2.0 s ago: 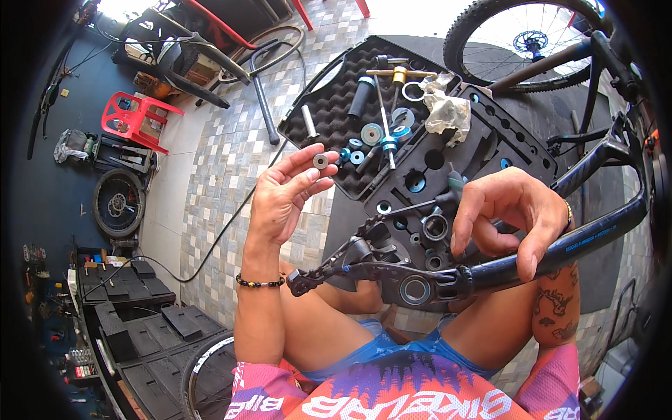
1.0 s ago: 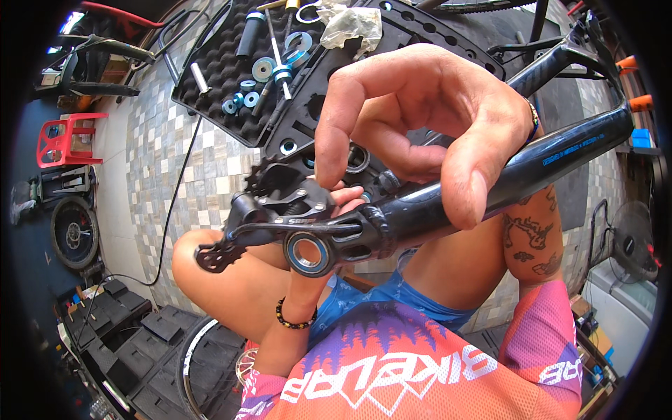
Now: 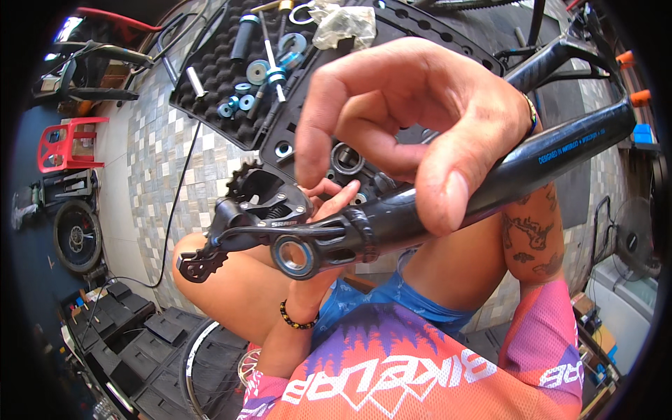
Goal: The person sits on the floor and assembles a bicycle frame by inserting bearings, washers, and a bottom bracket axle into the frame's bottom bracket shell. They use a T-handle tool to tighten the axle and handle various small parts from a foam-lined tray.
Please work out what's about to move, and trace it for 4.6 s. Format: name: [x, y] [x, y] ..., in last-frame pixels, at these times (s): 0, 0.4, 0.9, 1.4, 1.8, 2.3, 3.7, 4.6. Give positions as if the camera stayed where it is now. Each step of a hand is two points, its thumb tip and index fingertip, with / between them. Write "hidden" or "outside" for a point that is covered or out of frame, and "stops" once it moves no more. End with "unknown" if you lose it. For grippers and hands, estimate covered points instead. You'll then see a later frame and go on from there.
black bicycle rear swingarm with derailleur: [525, 171] [516, 166] [519, 140] [516, 123] [511, 125] [498, 138] [501, 139] [506, 131]
small grey metal bushing: hidden [398, 265] [386, 3] [354, 15] [341, 83] [332, 121] [318, 155] hidden
short silver axle tube: [195, 82] [195, 82] [195, 82] [196, 79] [286, 294] [300, 177] [357, 194] [365, 183]
left hand: [366, 237]/[354, 191] [390, 273]/[395, 246] [339, 14]/outside [201, 88]/[190, 92] [278, 282]/[274, 248] [323, 207]/[313, 177] [361, 196]/[362, 176] [360, 192]/[362, 174]
right hand: [421, 266]/[305, 171] [427, 183]/[317, 125] outside/[340, 20] outside/[316, 25] [339, 109]/[314, 77] [349, 134]/[304, 103] [342, 174]/[301, 141] [345, 199]/[302, 156]

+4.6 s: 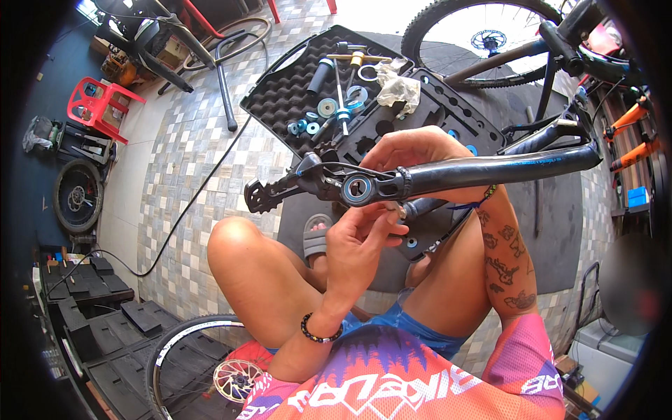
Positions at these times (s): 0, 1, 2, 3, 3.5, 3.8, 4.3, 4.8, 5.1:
black bicycle rear swingarm with derailleur: [494, 169] [484, 143] [490, 137] [483, 127] [473, 136] [474, 140] [481, 156] [498, 162] [501, 162]
short silver axle tube: [394, 209] hidden hidden hidden [357, 173] [369, 178] hidden hidden hidden
left hand: [391, 212]/[392, 202] [327, 83]/[323, 61] [353, 130]/[352, 118] [353, 139]/[354, 123] [340, 170]/[357, 129] [348, 181]/[358, 134] [352, 196]/[359, 154] [351, 207]/[355, 164] [352, 211]/[354, 168]
right hand: [396, 200]/[367, 171] [388, 140]/[382, 123] [385, 136]/[378, 118] [378, 154]/[382, 133] [364, 164]/[369, 139] [372, 173]/[374, 143] [380, 176]/[373, 153] [371, 196]/[369, 168] [369, 201]/[367, 173]

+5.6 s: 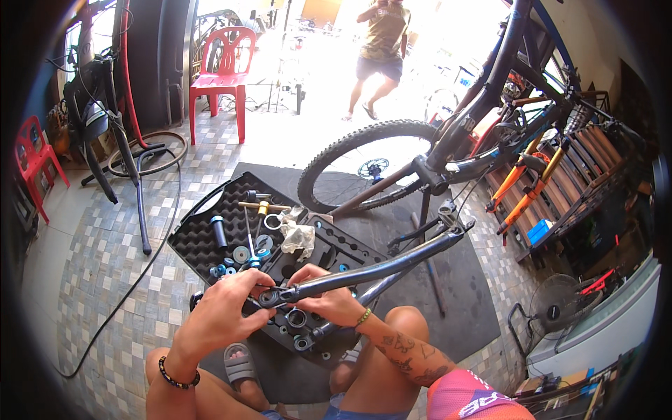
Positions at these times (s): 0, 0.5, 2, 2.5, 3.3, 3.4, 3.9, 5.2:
black bicycle rear swingarm with derailleur: [378, 270] [372, 262] [368, 256] [367, 256] [367, 250] [363, 248] [364, 254] [364, 254]
long threaded rod with blue nut: [250, 237] [250, 237] [250, 237] [246, 256] [187, 219] [169, 226] [263, 267] [204, 246]
left hand: [270, 313]/[267, 287] [271, 302]/[271, 275] [243, 243]/[253, 226] [244, 254]/[250, 244] [173, 190]/[183, 187] [155, 194]/[169, 197] [174, 222]/[194, 221] [131, 209]/[149, 200]
right hand: [291, 303]/[291, 285] [314, 279]/[318, 267] [329, 264]/[325, 248] [320, 267]/[318, 251] [311, 289]/[308, 272] [304, 294]/[299, 278] [271, 312]/[269, 320] [320, 275]/[313, 281]

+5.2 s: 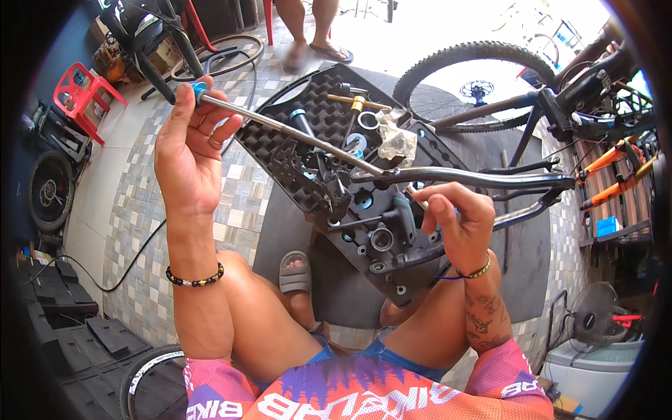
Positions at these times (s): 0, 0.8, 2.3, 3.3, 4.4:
long threaded rod with blue nut: [284, 128] [334, 152] [330, 156] [364, 176] [379, 143]
left hand: [180, 91]/[208, 79] [328, 132]/[345, 122] [328, 148]/[344, 121] [427, 231]/[424, 201] [418, 174]/[433, 169]
right hand: [430, 189]/[417, 194] [367, 237]/[356, 233] [354, 242]/[353, 235] [430, 222]/[423, 225] [439, 199]/[419, 194]

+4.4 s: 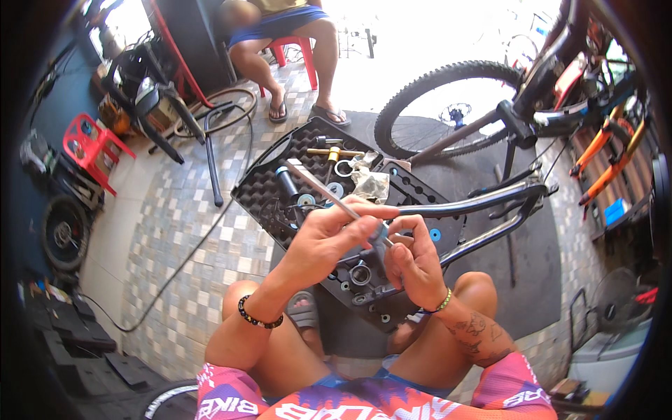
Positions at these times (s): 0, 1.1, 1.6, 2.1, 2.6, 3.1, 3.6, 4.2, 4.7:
black bicycle rear swingarm with derailleur: [462, 207] [462, 207] [473, 203] [475, 227] [476, 226] [504, 240] [507, 259] [505, 272] [513, 261]
long threaded rod with blue nut: [336, 201] [187, 190] [244, 169] [266, 152] [253, 161] [250, 163] [237, 163] [252, 161] [238, 172]
left hand: [368, 224]/[386, 215] [264, 165]/[265, 167] [282, 171]/[287, 163] [283, 175]/[281, 167] [280, 179]/[280, 171] [275, 188]/[274, 179] [284, 192]/[280, 181] [289, 195]/[282, 181] [285, 194]/[278, 175]
right hand: [395, 241]/[382, 238] [333, 188]/[334, 166] [364, 235]/[362, 208] [365, 262]/[357, 234] [366, 260]/[361, 226] [366, 297]/[380, 264] [410, 348]/[403, 317] [425, 356]/[420, 325] [403, 322]/[397, 283]

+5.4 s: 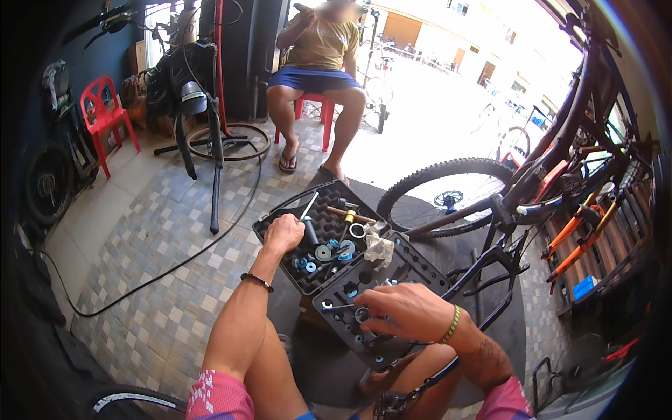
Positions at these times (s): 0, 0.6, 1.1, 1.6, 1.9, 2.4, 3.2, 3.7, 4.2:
long threaded rod with blue nut: [308, 208] [310, 189] [316, 208] [321, 212] [333, 210] stops
black cylindrical handle with blue cap: [311, 232] [311, 232] [311, 232] [311, 232] [310, 226] [357, 247] [356, 233] [358, 237] [375, 214]
left hand: [299, 226]/[295, 223] [303, 221]/[301, 221] [292, 228]/[289, 220] [300, 230]/[297, 222] [317, 231]/[303, 214] [347, 259]/[349, 239] [332, 220]/[337, 228] [344, 234]/[342, 227] [321, 222]/[319, 220]
right hand: [365, 326]/[362, 302] [359, 298]/[358, 269] [359, 298]/[360, 271] [362, 294]/[362, 269] [361, 293]/[362, 269] [358, 242]/[360, 225] [364, 242]/[367, 220] [361, 247]/[363, 228] [382, 222]/[386, 209]

